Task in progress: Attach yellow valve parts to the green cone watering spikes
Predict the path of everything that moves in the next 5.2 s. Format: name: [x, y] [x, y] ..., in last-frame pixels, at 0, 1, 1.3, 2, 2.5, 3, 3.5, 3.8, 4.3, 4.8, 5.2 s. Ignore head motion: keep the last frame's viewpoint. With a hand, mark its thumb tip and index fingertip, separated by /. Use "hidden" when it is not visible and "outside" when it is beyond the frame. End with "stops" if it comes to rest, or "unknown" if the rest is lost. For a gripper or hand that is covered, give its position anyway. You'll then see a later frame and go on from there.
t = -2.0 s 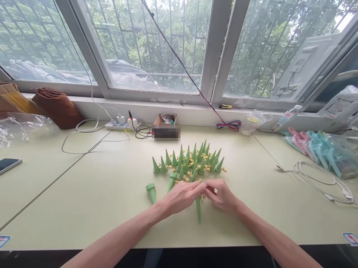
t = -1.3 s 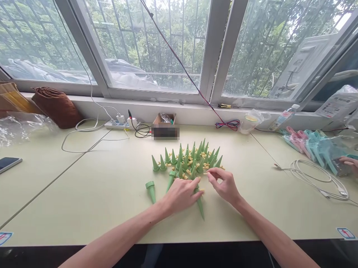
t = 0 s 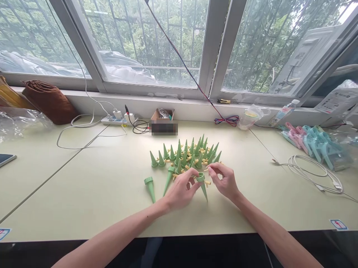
green cone watering spike: [202, 185] [197, 181] stops
small yellow valve: [208, 169] [203, 174] [203, 175] [202, 174] [201, 175] [201, 176] [202, 179] [201, 176] stops
left hand: [201, 182]/[198, 180] [199, 177]/[197, 176] [198, 177]/[196, 175] [197, 177]/[195, 176] [196, 177]/[195, 176] [196, 178]/[194, 177] [197, 181]/[196, 180] [197, 179]/[195, 178] stops
right hand: [210, 169]/[207, 171] [207, 173]/[204, 174] [205, 175]/[203, 174] [203, 176]/[201, 175] [203, 176]/[200, 175] [202, 175]/[202, 179] [204, 173]/[206, 184] [203, 174]/[203, 182] [203, 176]/[201, 176] [204, 175]/[205, 184] [203, 177]/[202, 174]

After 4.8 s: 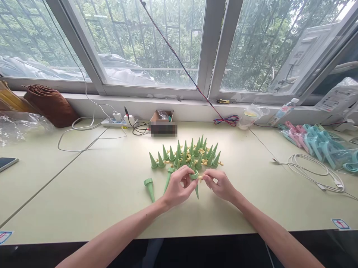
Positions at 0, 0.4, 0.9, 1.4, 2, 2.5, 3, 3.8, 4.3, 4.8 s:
right hand: [204, 175]/[205, 184] [202, 178]/[201, 174] [203, 175]/[202, 180] [202, 175]/[204, 183] [202, 177]/[202, 180] [202, 177]/[202, 180] [202, 177]/[202, 180] [202, 177]/[201, 178] [202, 177]/[202, 180] [202, 176]/[203, 181]

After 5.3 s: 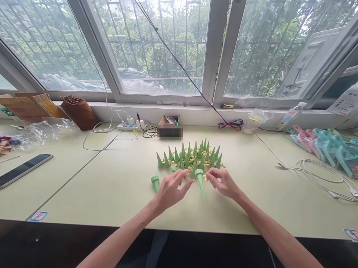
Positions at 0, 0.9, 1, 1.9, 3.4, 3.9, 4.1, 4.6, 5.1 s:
green cone watering spike: [200, 182] [205, 181] [205, 170] stops
green cone watering spike: [156, 184] [155, 185] [161, 185] [192, 192] [194, 193] [192, 186] [192, 184] [188, 181] [188, 182]
small yellow valve: hidden hidden hidden [202, 176] [202, 176] [201, 178] [201, 178] [199, 170] [205, 177]
left hand: [191, 180]/[190, 175] [163, 173]/[164, 174] [168, 172]/[169, 172] [198, 185]/[195, 187] [199, 184]/[197, 187] [195, 178]/[194, 180] [193, 175]/[193, 177] [187, 168]/[190, 172] [190, 168]/[192, 171]
right hand: [206, 174]/[209, 183] [211, 172]/[216, 180] [212, 172]/[217, 180] [203, 177]/[200, 177] [204, 174]/[203, 178] [205, 177]/[204, 180] [206, 177]/[204, 180] [206, 175]/[197, 170] [206, 178]/[205, 178]

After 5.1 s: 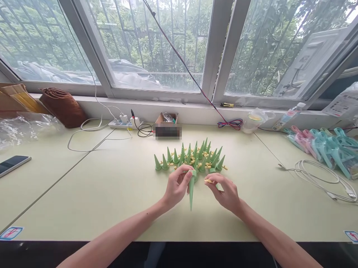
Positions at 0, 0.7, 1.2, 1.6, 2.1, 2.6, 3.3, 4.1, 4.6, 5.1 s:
green cone watering spike: [191, 188] [199, 191] stops
left hand: [192, 172]/[194, 175] [197, 176]/[196, 180] [196, 177]/[196, 180] [196, 176]/[195, 179] [196, 176]/[195, 180] [196, 177]/[197, 179] [195, 179]/[196, 182] [197, 180]/[197, 182] [198, 176]/[198, 179] [199, 176]/[199, 179]
right hand: [208, 182]/[208, 183] [208, 180]/[207, 179] [207, 184]/[205, 182] [207, 185]/[205, 184] [207, 184]/[206, 184] [208, 181]/[206, 182] [206, 183]/[205, 184] [206, 182]/[207, 189] [206, 182]/[207, 186] [205, 181]/[208, 191]

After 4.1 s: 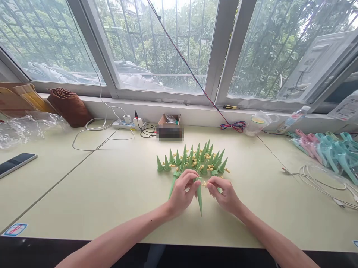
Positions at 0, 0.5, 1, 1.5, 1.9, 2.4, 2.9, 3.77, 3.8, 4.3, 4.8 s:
left hand: [199, 182]/[199, 184] [200, 178]/[200, 181] [201, 178]/[201, 181] [201, 178]/[200, 181] [204, 185]/[200, 178] [205, 189]/[203, 184] [205, 190]/[203, 186] [207, 193]/[202, 191] stops

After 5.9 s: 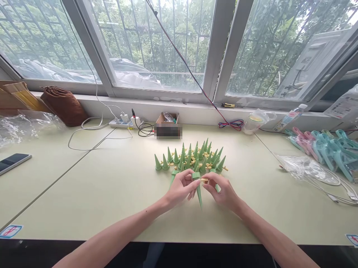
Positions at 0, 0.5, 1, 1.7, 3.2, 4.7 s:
right hand: [205, 184]/[202, 181] [207, 184]/[202, 180] [208, 181]/[209, 191] [205, 184]/[208, 190] [204, 186]/[203, 183] [206, 184]/[202, 182]

